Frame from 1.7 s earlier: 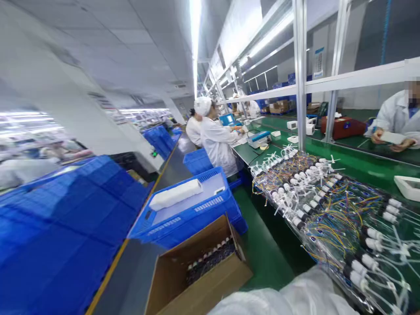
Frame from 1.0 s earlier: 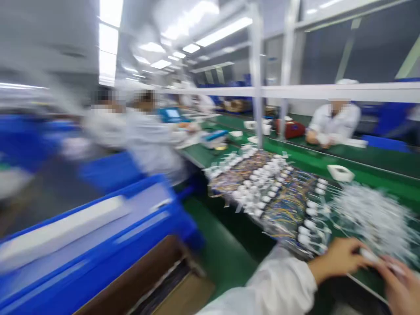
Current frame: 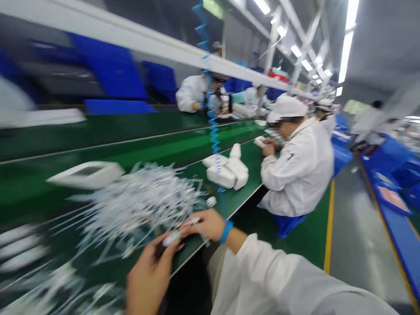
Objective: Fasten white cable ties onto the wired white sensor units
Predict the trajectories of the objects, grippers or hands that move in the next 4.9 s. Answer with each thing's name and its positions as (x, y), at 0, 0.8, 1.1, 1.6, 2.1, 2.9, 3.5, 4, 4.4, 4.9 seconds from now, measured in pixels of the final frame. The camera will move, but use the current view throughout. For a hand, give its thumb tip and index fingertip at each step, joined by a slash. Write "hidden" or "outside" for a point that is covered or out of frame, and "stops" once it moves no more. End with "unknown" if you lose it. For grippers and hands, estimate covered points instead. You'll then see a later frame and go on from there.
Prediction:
wired white and black sensor unit: (169, 242) (174, 239) (174, 241) (173, 237) (174, 239) (158, 234) (165, 230) (169, 232) stops
white cross-shaped cable tie: (196, 222) (201, 220) (200, 223) (200, 221) (200, 222) (197, 213) (189, 218) (182, 225) (180, 228) (178, 231)
left hand: (180, 237)/(175, 234) (181, 238)/(180, 233) (182, 237)/(180, 235) (180, 236)/(177, 231) (182, 240)/(180, 232) (166, 235)/(144, 230) (165, 238)/(150, 233) (174, 236)/(167, 245) (178, 236)/(175, 232) (179, 234)/(176, 233)
right hand: (176, 235)/(183, 230) (186, 231)/(187, 231) (185, 232)/(186, 233) (183, 231)/(183, 228) (187, 230)/(186, 232) (192, 217)/(196, 215) (190, 219)/(187, 208) (182, 226)/(187, 222) (182, 228)/(186, 221) (180, 233)/(182, 226)

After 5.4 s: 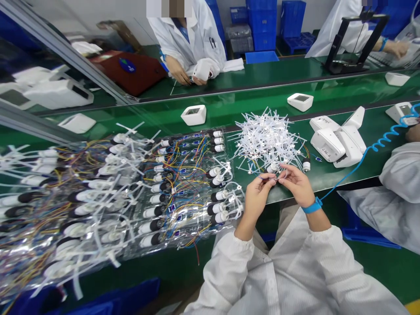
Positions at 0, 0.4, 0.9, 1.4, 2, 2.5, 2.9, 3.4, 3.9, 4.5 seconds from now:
right hand: (279, 180)/(279, 167) (278, 182)/(278, 167) (279, 182)/(279, 168) (279, 182)/(281, 172) (279, 181)/(281, 170) (279, 180)/(282, 172) (277, 181)/(281, 175) (278, 181)/(281, 172) (278, 180)/(282, 171) (282, 177)/(287, 161)

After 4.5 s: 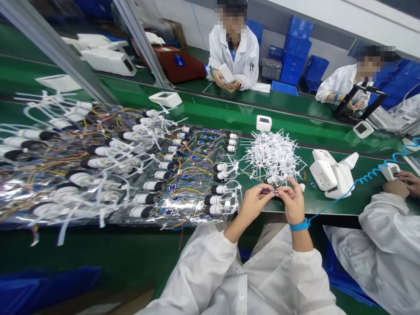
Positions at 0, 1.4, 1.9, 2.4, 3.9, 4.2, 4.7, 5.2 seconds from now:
wired white and black sensor unit: (272, 184) (274, 186) (274, 183) (280, 185) (230, 155) (220, 143) (219, 128) (223, 159)
white cross-shaped cable tie: (274, 191) (275, 186) (273, 183) (271, 187) (232, 151) (214, 140) (225, 127) (231, 164)
left hand: (275, 193)/(273, 190) (275, 197)/(281, 187) (272, 187)/(274, 185) (283, 193)/(285, 185) (237, 164)/(236, 159) (227, 153)/(224, 149) (217, 137)/(216, 135) (216, 163)/(225, 160)
right hand: (279, 191)/(286, 178) (279, 188)/(292, 173) (280, 188)/(287, 175) (286, 185)/(286, 180) stops

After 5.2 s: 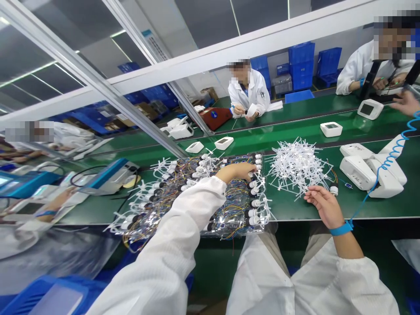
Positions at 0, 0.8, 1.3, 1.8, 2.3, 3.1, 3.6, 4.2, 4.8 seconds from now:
white cross-shaped cable tie: hidden hidden hidden hidden hidden (298, 195) (301, 195) (311, 193) (339, 198)
left hand: (248, 180)/(255, 176) (255, 177)/(264, 169) (255, 179)/(260, 176) (250, 178)/(258, 167) (242, 314)/(264, 295) (266, 239)/(262, 240) (266, 238)/(260, 239) (264, 239)/(261, 234) (328, 211)/(336, 199)
right hand: (312, 191)/(309, 189) (312, 190)/(309, 189) (313, 191)/(309, 189) (313, 192)/(310, 189) (314, 192)/(313, 190) (298, 199)/(295, 201) (299, 200)/(295, 201) (314, 204)/(309, 203) (350, 207)/(345, 210)

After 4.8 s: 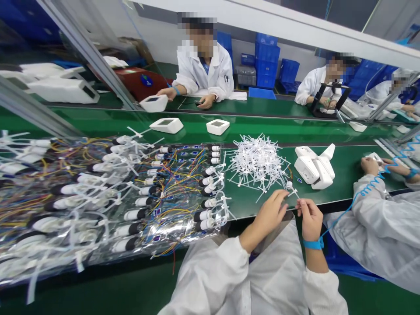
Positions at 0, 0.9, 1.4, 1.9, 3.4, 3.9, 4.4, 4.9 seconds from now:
wired white and black sensor unit: (289, 185) (295, 186) (298, 187) (306, 182) (248, 196) (253, 197) (257, 200) (257, 201)
white cross-shaped cable tie: (293, 192) (302, 204) (301, 201) (306, 209) (289, 185) (278, 182) (283, 186) (290, 186)
left hand: (284, 205)/(291, 194) (288, 187)/(305, 180) (297, 184)/(304, 183) (299, 181)/(307, 181) (260, 190)/(257, 188) (263, 193)/(261, 189) (266, 197)/(268, 193) (266, 198)/(267, 195)
right hand: (301, 200)/(297, 202) (308, 215)/(306, 208) (301, 209)/(303, 199) (306, 209)/(306, 207) (288, 188)/(276, 189) (274, 192)/(273, 181) (271, 189)/(281, 189) (276, 188)/(280, 184)

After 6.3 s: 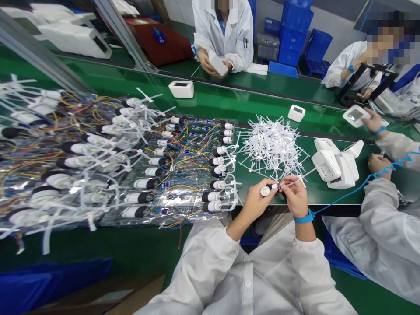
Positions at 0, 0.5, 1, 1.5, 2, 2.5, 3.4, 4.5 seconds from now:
right hand: (281, 186)/(284, 179) (280, 185)/(285, 176) (280, 184)/(285, 177) (280, 184)/(285, 178) (279, 185)/(284, 179) (279, 186)/(280, 183) (278, 186)/(278, 184) (295, 178)/(292, 174)

